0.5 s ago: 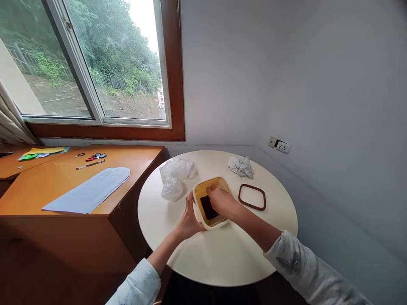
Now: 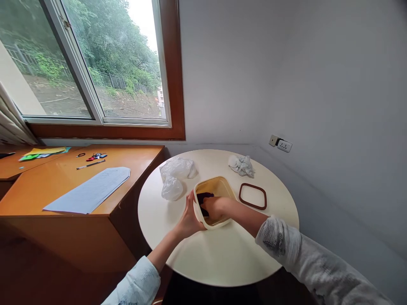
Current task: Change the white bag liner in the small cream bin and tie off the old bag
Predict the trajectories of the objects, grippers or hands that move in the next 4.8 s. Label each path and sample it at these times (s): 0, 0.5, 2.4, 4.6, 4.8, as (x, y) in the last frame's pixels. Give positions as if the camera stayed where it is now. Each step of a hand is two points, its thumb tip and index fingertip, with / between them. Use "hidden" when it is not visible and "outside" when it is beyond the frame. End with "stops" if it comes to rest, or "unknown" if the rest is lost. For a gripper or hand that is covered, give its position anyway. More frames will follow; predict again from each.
left hand: (212, 227)/(195, 188) (213, 228)/(199, 189) (214, 231)/(198, 192) (216, 222)/(212, 196) (226, 221)/(218, 186)

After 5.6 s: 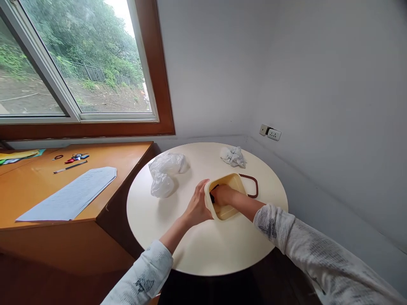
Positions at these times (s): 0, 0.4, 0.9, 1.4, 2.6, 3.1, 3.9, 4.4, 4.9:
small cream bin: (225, 197) (224, 198) (219, 192) (211, 182) (207, 183) (207, 184) (202, 168) (204, 156) (206, 151)
purple cloth: (213, 197) (220, 215) (213, 206) (251, 189) (229, 185) (212, 158) (230, 186) stops
left hand: (219, 215)/(209, 182) (219, 218)/(210, 185) (216, 214)/(205, 179) (212, 202)/(197, 173) (209, 200)/(193, 173) (207, 199)/(193, 173) (210, 176)/(190, 163) (214, 162)/(193, 154) (216, 157)/(196, 151)
right hand: (212, 202)/(212, 198) (222, 215)/(223, 219) (214, 207)/(217, 212) (248, 180)/(243, 181) (230, 181)/(227, 185) (217, 156)/(215, 159) (235, 186)/(230, 185) (232, 188)/(227, 187) (232, 188)/(226, 186)

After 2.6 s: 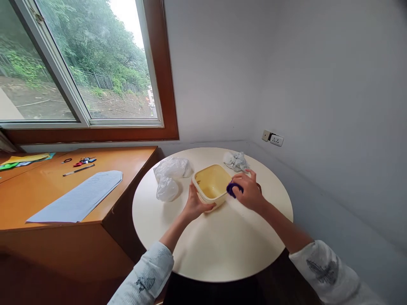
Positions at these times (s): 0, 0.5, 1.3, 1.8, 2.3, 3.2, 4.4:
small cream bin: (212, 187) (212, 188) (207, 173) (209, 161) (210, 156) stops
purple cloth: (234, 189) (217, 162) (234, 190) (233, 193) stops
left hand: (214, 204)/(199, 177) (213, 203)/(198, 177) (215, 180)/(195, 167) (218, 167)/(198, 159) (220, 162)/(200, 156) (220, 157)/(201, 154) (215, 167)/(198, 161)
right hand: (235, 185)/(232, 189) (222, 160)/(219, 164) (239, 190)/(234, 190) (237, 193)/(231, 191) (236, 193)/(230, 191) (237, 192)/(230, 191) (239, 194)/(234, 193)

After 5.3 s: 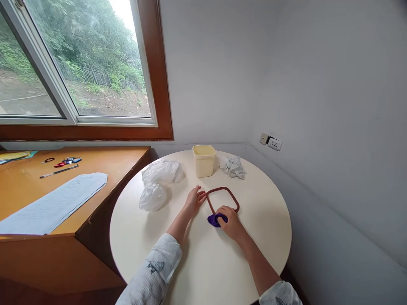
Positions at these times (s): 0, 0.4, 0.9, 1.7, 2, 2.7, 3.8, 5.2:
purple cloth: (216, 219) (216, 224) (217, 198) (220, 187) (215, 186) (195, 197) (198, 209) (203, 210)
brown bin rim ring: (223, 202) (215, 203) (207, 198) (209, 198) (211, 202) (211, 200) (202, 196) (200, 197)
left hand: (198, 185)/(201, 187) (202, 187)/(203, 187) (196, 195)/(199, 184) (198, 198)/(199, 189) (203, 200)/(207, 185) (191, 185)/(202, 188) (191, 187)/(194, 183) (186, 187)/(189, 187)
right hand: (220, 216)/(217, 220) (219, 216)/(215, 222) (221, 191)/(219, 194) (220, 190)/(218, 188) (217, 191)/(214, 183) (198, 204)/(190, 197) (199, 208)/(195, 199) (203, 207)/(200, 206)

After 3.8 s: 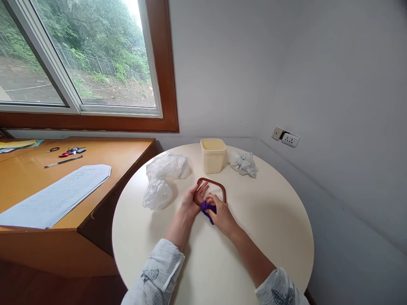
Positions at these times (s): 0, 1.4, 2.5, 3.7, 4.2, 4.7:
purple cloth: (207, 210) (213, 212) (214, 210) (218, 209) (221, 206) (221, 200)
left hand: (199, 185)/(202, 181) (194, 185)/(197, 185) (197, 185)/(198, 186) (194, 184)/(197, 186) (193, 183)/(195, 186) (191, 182)/(194, 185)
right hand: (208, 209)/(204, 199) (213, 209)/(209, 208) (211, 209)/(210, 206) (216, 207)/(216, 205) (219, 205)/(219, 202) (220, 199)/(221, 197)

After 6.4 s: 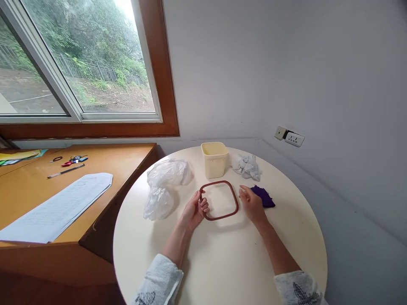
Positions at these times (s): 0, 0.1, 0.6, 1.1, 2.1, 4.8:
brown bin rim ring: (219, 200) (220, 202) (252, 191) (259, 196) (263, 190) (263, 190)
white plastic bag liner: (165, 186) (165, 186) (165, 186) (165, 186) (179, 195) (193, 161)
left hand: (201, 192)/(204, 194) (202, 193)/(206, 194) (205, 193)/(210, 194) (188, 173)/(191, 171) (177, 173)/(176, 177) (181, 143)/(182, 142)
right hand: (241, 192)/(240, 187) (235, 195)/(232, 192) (267, 192)/(263, 192) (275, 193)/(277, 189) (210, 185)/(204, 186) unknown

